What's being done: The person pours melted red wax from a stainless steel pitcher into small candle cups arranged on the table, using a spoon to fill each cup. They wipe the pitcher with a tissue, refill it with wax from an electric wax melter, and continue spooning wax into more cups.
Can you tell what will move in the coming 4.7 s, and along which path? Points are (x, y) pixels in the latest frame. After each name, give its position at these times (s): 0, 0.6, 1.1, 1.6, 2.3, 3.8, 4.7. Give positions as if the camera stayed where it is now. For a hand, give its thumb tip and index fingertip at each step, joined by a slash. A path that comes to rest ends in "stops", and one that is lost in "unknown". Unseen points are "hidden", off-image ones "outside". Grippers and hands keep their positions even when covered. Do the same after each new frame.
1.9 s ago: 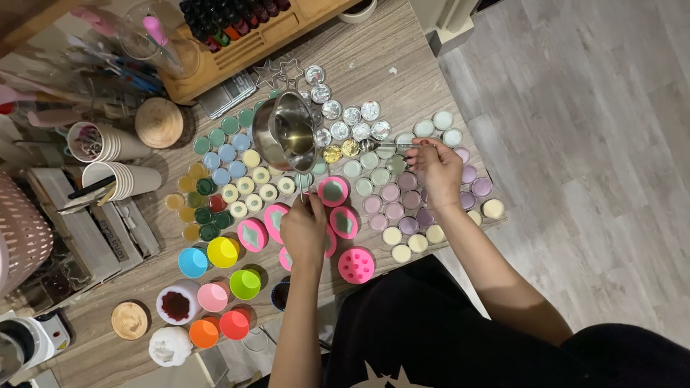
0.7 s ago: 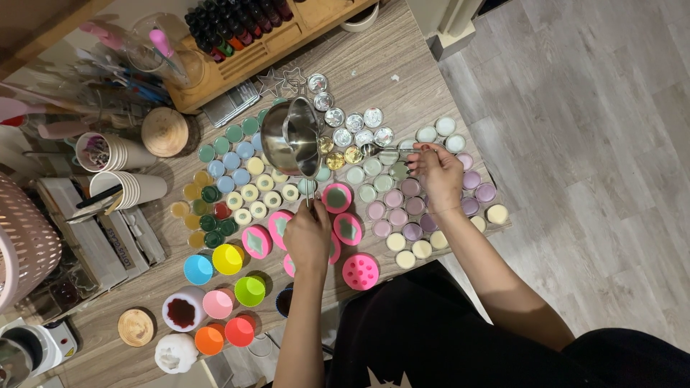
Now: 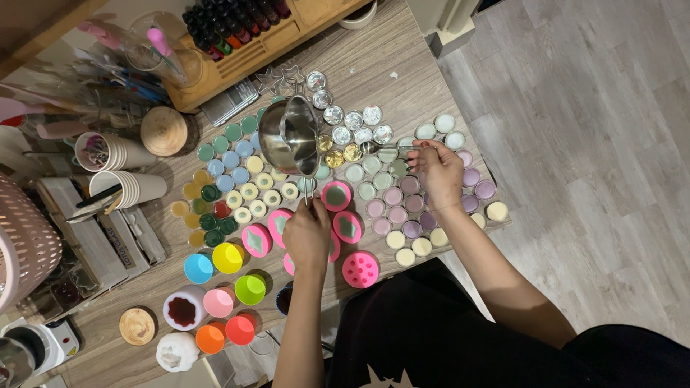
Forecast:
stainless steel pouring pitcher: (289, 135) (279, 139) (269, 141) (271, 121) (283, 106) (287, 96) (285, 98)
long metal spoon: (394, 148) (392, 148) (393, 148) (398, 144) (402, 143) (408, 143) (410, 142)
left hand: (316, 200)/(315, 210) (312, 198)/(318, 213) (306, 193)/(312, 216) (302, 182)/(307, 199) (300, 177)/(293, 183) (294, 171)/(287, 177) (291, 172)/(284, 177)
right hand: (426, 147)/(415, 143) (425, 147)/(414, 144) (426, 148)/(415, 144) (432, 145)/(421, 141) (435, 147)/(424, 142) (441, 147)/(430, 141) (443, 147)/(432, 141)

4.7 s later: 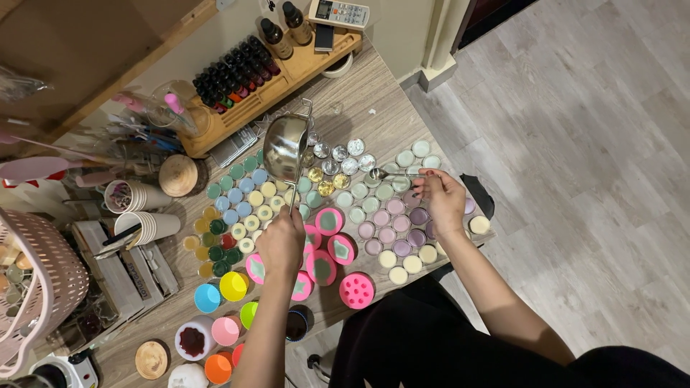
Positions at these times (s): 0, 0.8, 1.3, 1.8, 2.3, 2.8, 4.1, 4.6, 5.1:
stainless steel pouring pitcher: (286, 148) (276, 151) (245, 167) (119, 350) outside outside outside outside outside
long metal spoon: (400, 175) (355, 170) (338, 183) (319, 197) (315, 298) (346, 324) outside outside outside
left hand: (294, 211)/(289, 216) (294, 212)/(290, 216) (278, 225)/(279, 234) (180, 386)/outside outside outside outside outside outside
right hand: (430, 176)/(420, 172) (376, 165)/(368, 164) (364, 140)/(354, 139) (351, 187)/(344, 186) (341, 304)/(335, 300) (380, 345)/(374, 334) outside outside outside

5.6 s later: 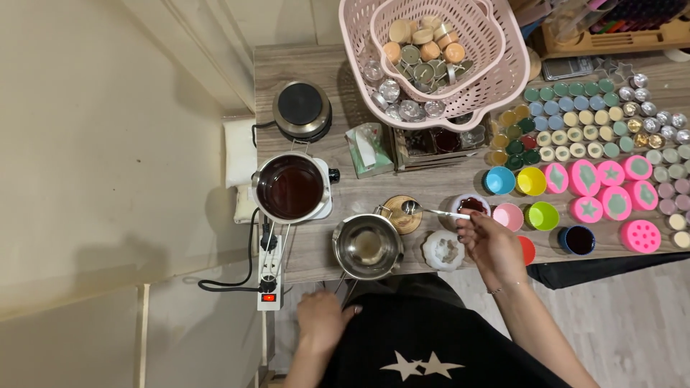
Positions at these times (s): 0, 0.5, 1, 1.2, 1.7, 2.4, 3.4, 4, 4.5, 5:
long metal spoon: (434, 211) (470, 227) (476, 220) (472, 213) (465, 218) (461, 204) (416, 178) (391, 192) (380, 207) (368, 217)
white paper tissue: (365, 145) (354, 134) (359, 131) (369, 124) (369, 140) (360, 128) (399, 210) (382, 205) (364, 214) (344, 211)
green plastic tissue pack: (369, 151) (369, 151) (346, 140) (388, 156) (379, 166) (363, 157) stops
left hand: (360, 303)/(332, 308) (367, 148)/(356, 139) (368, 141)/(362, 137) (369, 141)/(362, 134) (361, 143)/(355, 136) (344, 132)/(338, 126) (366, 226)/(375, 213) (389, 231)/(397, 229) (356, 226)/(367, 217) (351, 239)/(357, 216)
right hand: (478, 218)/(463, 215) (517, 235)/(503, 231) (524, 239)/(508, 236) (519, 234)/(506, 232) (513, 229)/(498, 224) (506, 219)/(489, 211) (465, 190)/(448, 183) (434, 198)/(418, 197) (434, 212)/(416, 206) (410, 238)/(396, 243)

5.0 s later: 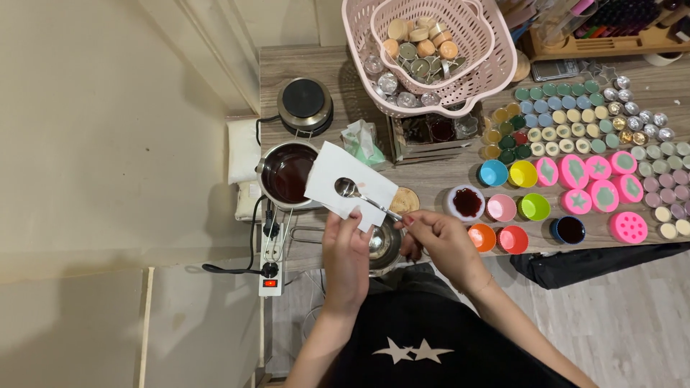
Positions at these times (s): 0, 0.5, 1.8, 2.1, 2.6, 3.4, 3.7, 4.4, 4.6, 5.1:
long metal spoon: (370, 202) (380, 190) (367, 229) (373, 229) (383, 204) (372, 230) (422, 200) (392, 196) (404, 199) (404, 199)
white paper tissue: (349, 186) (358, 192) (333, 179) (341, 183) (336, 194) (350, 203) (299, 213) (336, 236) (375, 255) (430, 231)
left hand: (354, 216)/(360, 197) (353, 216)/(359, 203) (340, 204)/(342, 190) (349, 205)/(351, 200) (333, 210)/(340, 201) (357, 205)/(370, 200) (311, 225)/(313, 217) (326, 252)/(335, 245) (366, 268)/(371, 259) (318, 244)/(320, 219)
right hand: (410, 221)/(396, 227) (426, 210)/(413, 218) (388, 259)/(386, 265) (396, 261)/(398, 269) (416, 247)/(413, 260) (393, 249)/(397, 260) (442, 218)/(442, 224) (397, 201)/(400, 197) (381, 249)/(373, 246) (444, 231)/(447, 222)

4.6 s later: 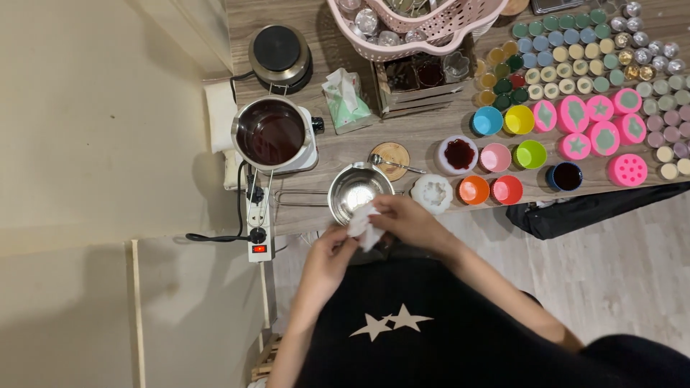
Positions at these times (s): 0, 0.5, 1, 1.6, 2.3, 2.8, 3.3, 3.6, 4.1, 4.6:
stainless steel pouring pitcher: (360, 193) (360, 193) (379, 191) (416, 156) (406, 163) (407, 183) (391, 178) (404, 202) (378, 211) (360, 220)
white paper tissue: (365, 226) (423, 197) (419, 231) (432, 192) (425, 183) (422, 150) (433, 167) (429, 148) (415, 147) (423, 170)
left hand: (356, 240)/(361, 230) (307, 218)/(307, 192) (355, 239)/(355, 241) (381, 235)/(381, 237) (379, 245)/(382, 247) (372, 253)/(375, 253) (369, 245)/(375, 253) (374, 261)/(378, 264) (370, 260)/(373, 264) (364, 261)/(369, 266)
right hand: (371, 220)/(363, 217) (437, 196)/(441, 187) (429, 230)/(429, 222) (456, 191)/(436, 185) (427, 173)/(433, 177) (427, 146)/(440, 146) (434, 159)/(438, 165) (431, 143)/(445, 148) (418, 141)/(434, 144) (422, 163)/(431, 168)

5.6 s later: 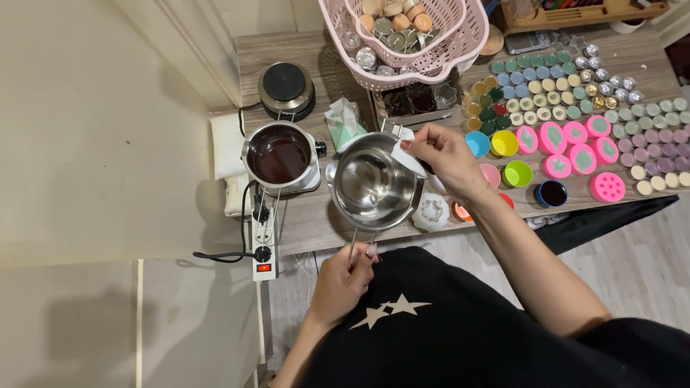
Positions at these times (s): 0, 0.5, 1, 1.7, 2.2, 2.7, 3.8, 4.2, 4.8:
stainless steel pouring pitcher: (374, 182) (367, 154) (350, 159) (344, 162) (362, 167) (370, 170) (353, 166) (360, 167) (366, 169)
white paper tissue: (406, 153) (400, 129) (397, 151) (373, 198) (357, 156) (358, 199) (405, 163) (406, 176) (359, 177)
left hand: (370, 254)/(376, 261) (366, 230)/(372, 236) (359, 232)/(366, 244) (351, 236)/(360, 245) (363, 238)/(365, 243) (366, 242)/(367, 243) (358, 238)/(366, 244) (360, 241)/(365, 246) (364, 243)/(368, 248)
right hand: (407, 145)/(413, 151) (401, 125)/(406, 128) (400, 147)/(404, 154) (388, 195)/(387, 185) (383, 174)/(374, 165) (372, 194)/(362, 194) (418, 156)/(396, 149) (419, 163)/(399, 149) (383, 182)/(351, 164)

